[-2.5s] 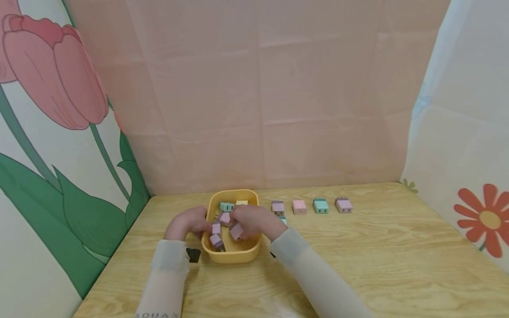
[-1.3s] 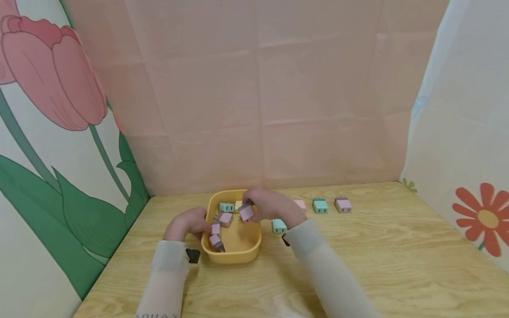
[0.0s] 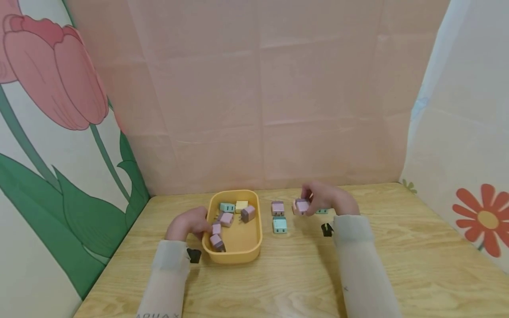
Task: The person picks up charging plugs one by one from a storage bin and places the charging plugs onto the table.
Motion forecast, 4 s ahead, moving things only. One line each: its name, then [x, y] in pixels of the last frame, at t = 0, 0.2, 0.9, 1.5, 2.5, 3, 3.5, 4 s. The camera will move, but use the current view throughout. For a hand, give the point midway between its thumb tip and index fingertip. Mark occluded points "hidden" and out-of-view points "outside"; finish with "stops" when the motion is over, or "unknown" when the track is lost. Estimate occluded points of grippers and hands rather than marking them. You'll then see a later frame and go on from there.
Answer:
purple charging plug: [302, 206] [303, 210] [303, 223] stops
right hand: [317, 208] [318, 211] [320, 222] [319, 225] [316, 224] [315, 222] [317, 220] [309, 207]

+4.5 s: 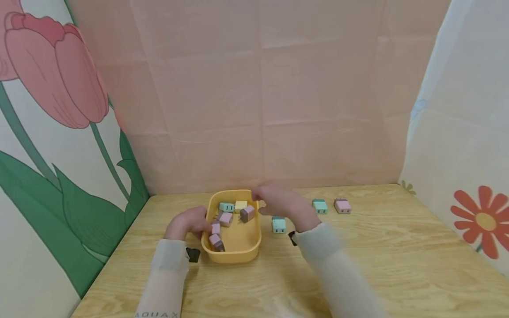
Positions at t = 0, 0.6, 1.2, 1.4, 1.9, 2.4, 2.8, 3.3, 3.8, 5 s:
purple charging plug: [216, 242] [216, 242] [219, 244] [223, 245] [230, 244] stops
right hand: [269, 210] [230, 242] [231, 246] [234, 245] [243, 244] [243, 241] [238, 240] [242, 246] stops

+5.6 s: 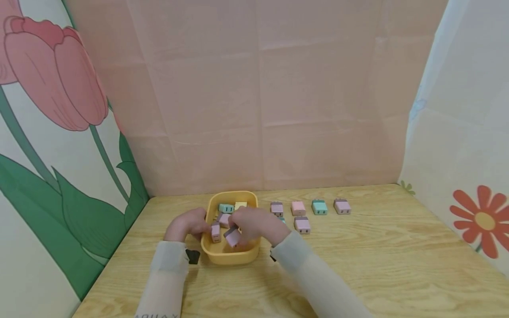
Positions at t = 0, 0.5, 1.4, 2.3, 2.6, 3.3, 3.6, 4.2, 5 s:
purple charging plug: [233, 237] [241, 227] [264, 208] [316, 206] [323, 213] [324, 218] [323, 223] stops
right hand: [246, 241] [256, 230] [280, 212] [331, 209] [339, 216] [340, 221] [341, 223] stops

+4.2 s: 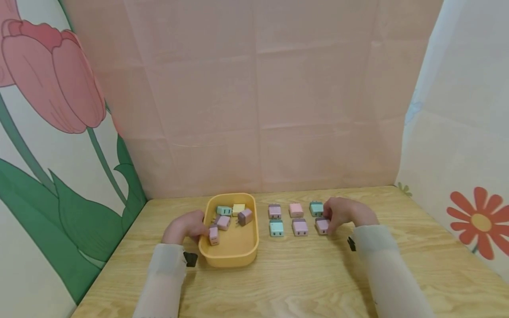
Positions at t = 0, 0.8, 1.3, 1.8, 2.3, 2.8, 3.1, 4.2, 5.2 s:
right hand: [339, 226] [340, 227] [341, 227] [339, 227] [340, 228] [340, 227] [340, 227] [343, 224] [319, 198]

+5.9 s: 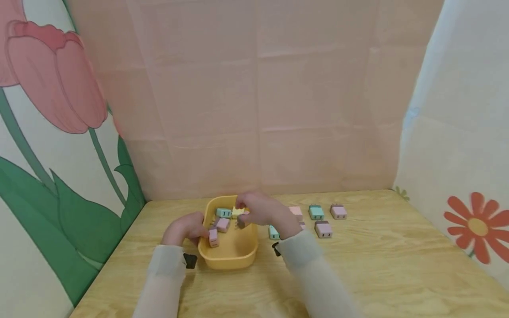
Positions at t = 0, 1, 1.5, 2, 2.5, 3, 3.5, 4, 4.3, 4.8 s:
purple charging plug: [213, 237] [214, 238] [213, 239] [218, 239] [224, 240] [226, 240] [228, 241] [229, 240] stops
right hand: [252, 214] [227, 240] [226, 241] [229, 240] [232, 237] [236, 237] [241, 239] stops

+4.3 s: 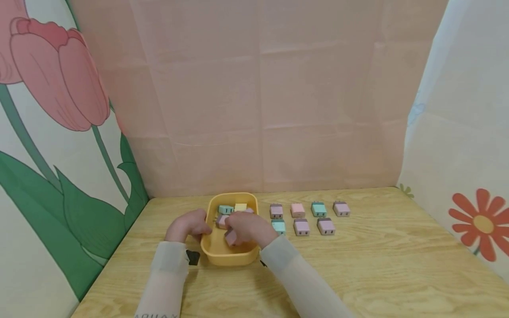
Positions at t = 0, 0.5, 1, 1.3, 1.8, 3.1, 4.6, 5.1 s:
purple charging plug: [231, 237] [233, 235] [234, 230] [238, 224] [245, 216] [329, 211] [349, 225] [348, 225]
right hand: [243, 238] [244, 238] [245, 233] [249, 228] [257, 220] [341, 212] [365, 225] [363, 224]

